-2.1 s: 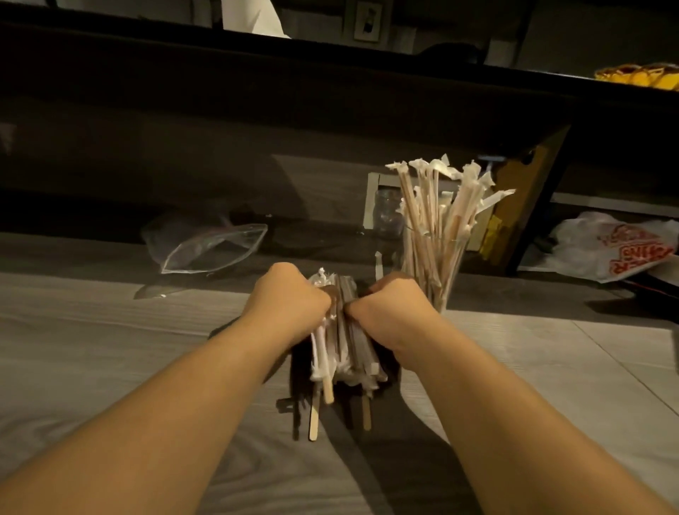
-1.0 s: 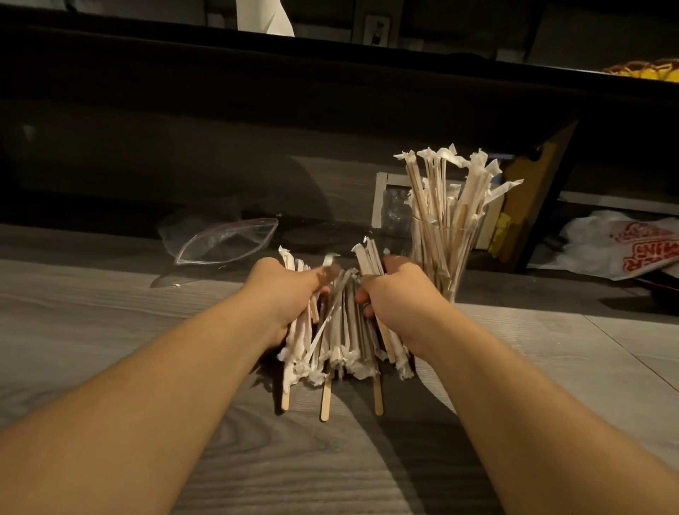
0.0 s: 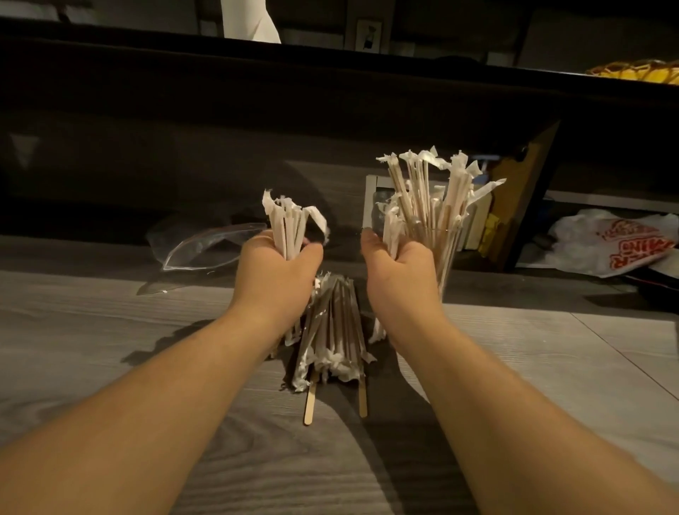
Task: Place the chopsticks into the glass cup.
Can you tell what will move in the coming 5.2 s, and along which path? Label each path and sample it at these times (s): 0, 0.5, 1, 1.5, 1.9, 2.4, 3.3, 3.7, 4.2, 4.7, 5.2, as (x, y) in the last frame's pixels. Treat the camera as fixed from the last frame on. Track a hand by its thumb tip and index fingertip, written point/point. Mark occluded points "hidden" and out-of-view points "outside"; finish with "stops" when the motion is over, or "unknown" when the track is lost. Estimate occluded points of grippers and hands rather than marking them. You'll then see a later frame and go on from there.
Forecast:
bunch of paper-wrapped sticks: (289, 265) (315, 264) (305, 258) (400, 128) (413, 168) (384, 148) (417, 212) hidden hidden hidden hidden
bunch of paper-wrapped sticks: (388, 265) (383, 255) (417, 250) (522, 135) (493, 182) (480, 200) (456, 218) hidden hidden hidden hidden
left hand: (314, 242)/(311, 247) (363, 226)/(366, 239) (326, 226)/(344, 239) (418, 67)/(425, 129) (427, 120)/(447, 146) (364, 99)/(396, 134) (445, 184)/(444, 192) (436, 179)/(446, 169) (393, 160)/(407, 164) (312, 243)/(316, 268) (331, 290)/(317, 303)
right hand: (368, 227)/(362, 260) (338, 229)/(332, 241) (391, 211)/(388, 245) (526, 87)/(489, 136) (491, 137)/(473, 172) (476, 159)/(462, 203) (469, 160)/(458, 156) (460, 186)/(436, 187) (452, 180)/(471, 174) (343, 254)/(350, 260) (329, 302)/(337, 312)

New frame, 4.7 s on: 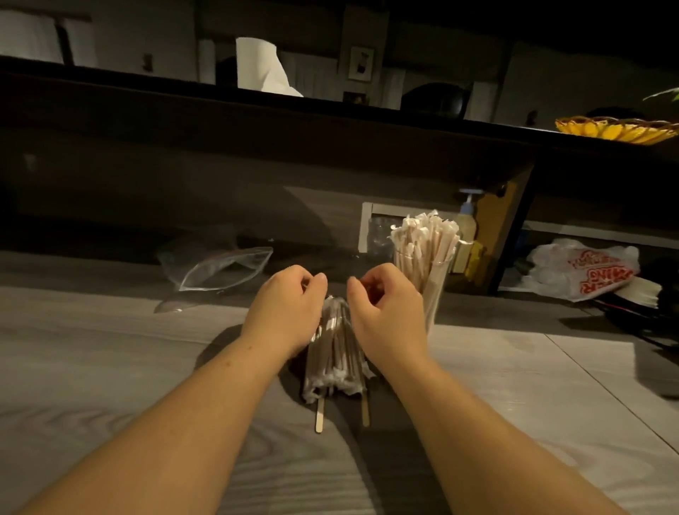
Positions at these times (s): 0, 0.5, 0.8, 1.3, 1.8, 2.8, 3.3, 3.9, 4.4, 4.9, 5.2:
bunch of paper-wrapped sticks: hidden (317, 347) (316, 339) (295, 336) (288, 266) (395, 172) (397, 210) (412, 231) (412, 253) hidden hidden
bunch of paper-wrapped sticks: hidden (339, 349) (346, 339) (364, 340) (391, 284) (486, 200) (506, 219) (454, 244) (441, 258) hidden hidden
left hand: (320, 270)/(323, 292) (335, 311)/(322, 323) (332, 308)/(335, 320) (317, 282)/(313, 298) (310, 226)/(310, 254) (409, 127)/(415, 175) (402, 170)/(409, 215) (425, 194)/(423, 235) (425, 216)/(416, 220) (423, 228)/(427, 210) (390, 218)/(395, 214)
right hand: (348, 280)/(354, 287) (333, 323)/(340, 331) (335, 318)/(343, 319) (349, 305)/(351, 307) (373, 252)/(369, 265) (484, 158)/(460, 201) (516, 180)/(488, 201) (448, 200)/(436, 249) (442, 224)/(442, 217) (437, 236)/(430, 216) (442, 225)/(453, 209)

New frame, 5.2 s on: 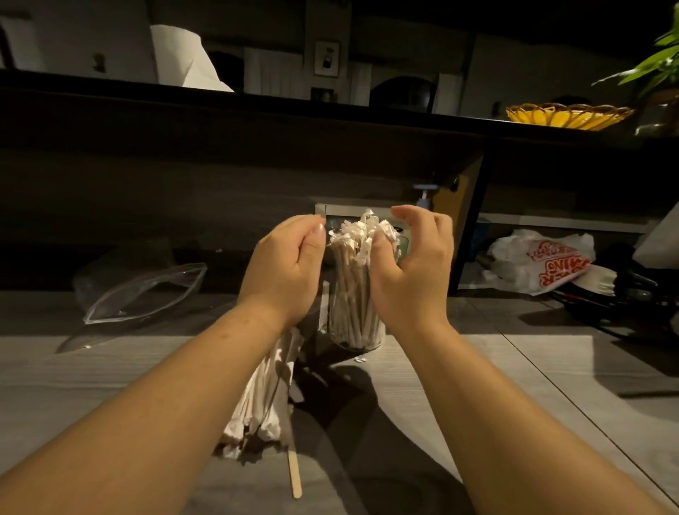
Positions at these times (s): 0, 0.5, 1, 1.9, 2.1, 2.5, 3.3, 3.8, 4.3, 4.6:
bunch of paper-wrapped sticks: hidden (245, 374) (255, 370) (229, 316) (228, 314) (257, 268) (324, 229) (342, 232) (347, 235) (353, 246)
bunch of paper-wrapped sticks: hidden (281, 375) (304, 370) (323, 329) (328, 324) (352, 271) (416, 228) (396, 257) (391, 267) (391, 264)
left hand: (318, 226)/(330, 220) (251, 324)/(242, 340) (276, 348)/(269, 357) (256, 260)/(256, 275) (246, 262)/(254, 284) (271, 190)/(270, 247) (320, 163)/(336, 214) (348, 169)/(356, 219) (357, 176)/(360, 226) (372, 189)/(366, 233)
right hand: (378, 229)/(390, 211) (287, 327)/(294, 330) (285, 344)/(299, 346) (296, 271)/(293, 289) (308, 277)/(300, 297) (327, 218)/(335, 260) (419, 180)/(405, 224) (388, 199)/(388, 249) (401, 214)/(382, 254) (398, 217)/(381, 254)

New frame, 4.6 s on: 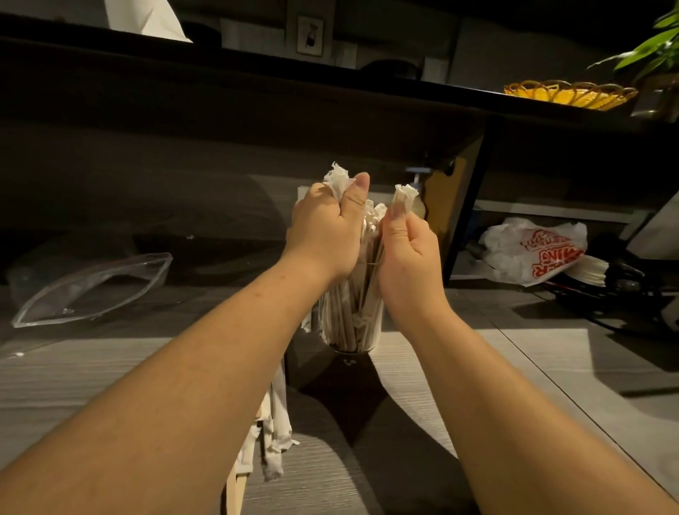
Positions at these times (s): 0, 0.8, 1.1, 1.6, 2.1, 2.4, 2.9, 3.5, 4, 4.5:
bunch of paper-wrapped sticks: (251, 430) (251, 430) (251, 430) (251, 430) (251, 430) (234, 382) (224, 388) (239, 379) (219, 358) (174, 349)
bunch of paper-wrapped sticks: (279, 404) (279, 404) (279, 404) (279, 404) (279, 404) (279, 404) (271, 381) (296, 394) (299, 360) (279, 367)
left hand: (366, 167)/(357, 218) (365, 206)/(371, 192) (369, 213)/(372, 193) (315, 222)/(329, 224) (274, 328)/(245, 314) (271, 345)/(233, 323) (239, 334)/(244, 333) (265, 344)/(257, 335) (248, 312)/(259, 307) (209, 289)/(214, 299)
right hand: (395, 201)/(375, 244) (385, 227)/(371, 204) (383, 228)/(371, 205) (392, 227)/(401, 214) (304, 328)/(292, 301) (279, 353)/(276, 340) (279, 345)/(288, 334) (256, 362)/(262, 345) (272, 319)/(275, 334) (252, 376)/(277, 367)

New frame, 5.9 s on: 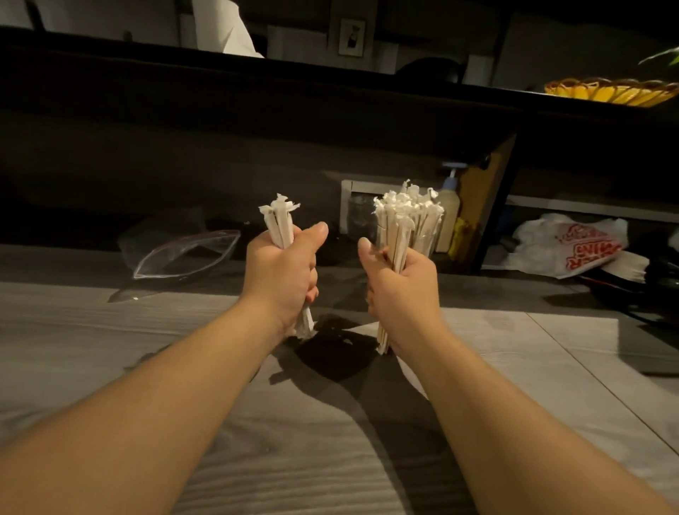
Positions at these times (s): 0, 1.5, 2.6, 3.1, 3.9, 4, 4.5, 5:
bunch of paper-wrapped sticks: (291, 265) (394, 218) (393, 234) hidden hidden hidden hidden hidden
bunch of paper-wrapped sticks: (395, 281) (428, 207) (422, 221) (420, 221) hidden hidden hidden hidden
left hand: (320, 220)/(309, 246) (405, 183)/(411, 197) (403, 199)/(395, 172) (394, 190)/(409, 195) (395, 195)/(403, 190) (395, 196)/(401, 191) (399, 199)/(402, 202) (338, 212)/(342, 200)
right hand: (361, 240)/(366, 270) (423, 168)/(406, 198) (415, 190)/(417, 193) (424, 170)/(413, 193) (418, 190)/(402, 186) (419, 194)/(401, 194) (421, 199)/(405, 190) (371, 178)/(390, 155)

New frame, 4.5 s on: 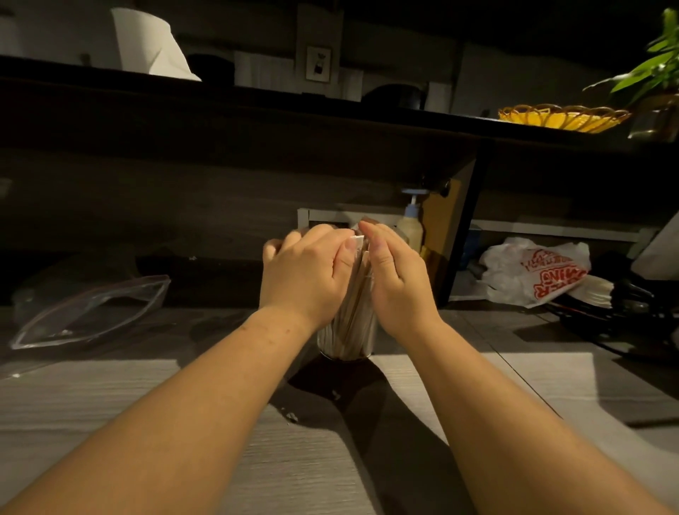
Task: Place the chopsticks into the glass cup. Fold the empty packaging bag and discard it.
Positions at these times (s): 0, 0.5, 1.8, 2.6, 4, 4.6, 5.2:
clear plastic zip bag: (85, 302) (85, 302) (71, 300) (116, 354) (153, 346) (51, 411) hidden
left hand: (349, 238)/(355, 238) (274, 257)/(283, 240) (82, 323)/(89, 350) (57, 349)/(70, 319) (57, 316)/(80, 312) outside unknown
right hand: (374, 236)/(358, 224) (314, 215)/(339, 187) (93, 305)/(104, 315) (136, 343)/(159, 349) (170, 298)/(191, 296) (54, 413)/(79, 378) unknown

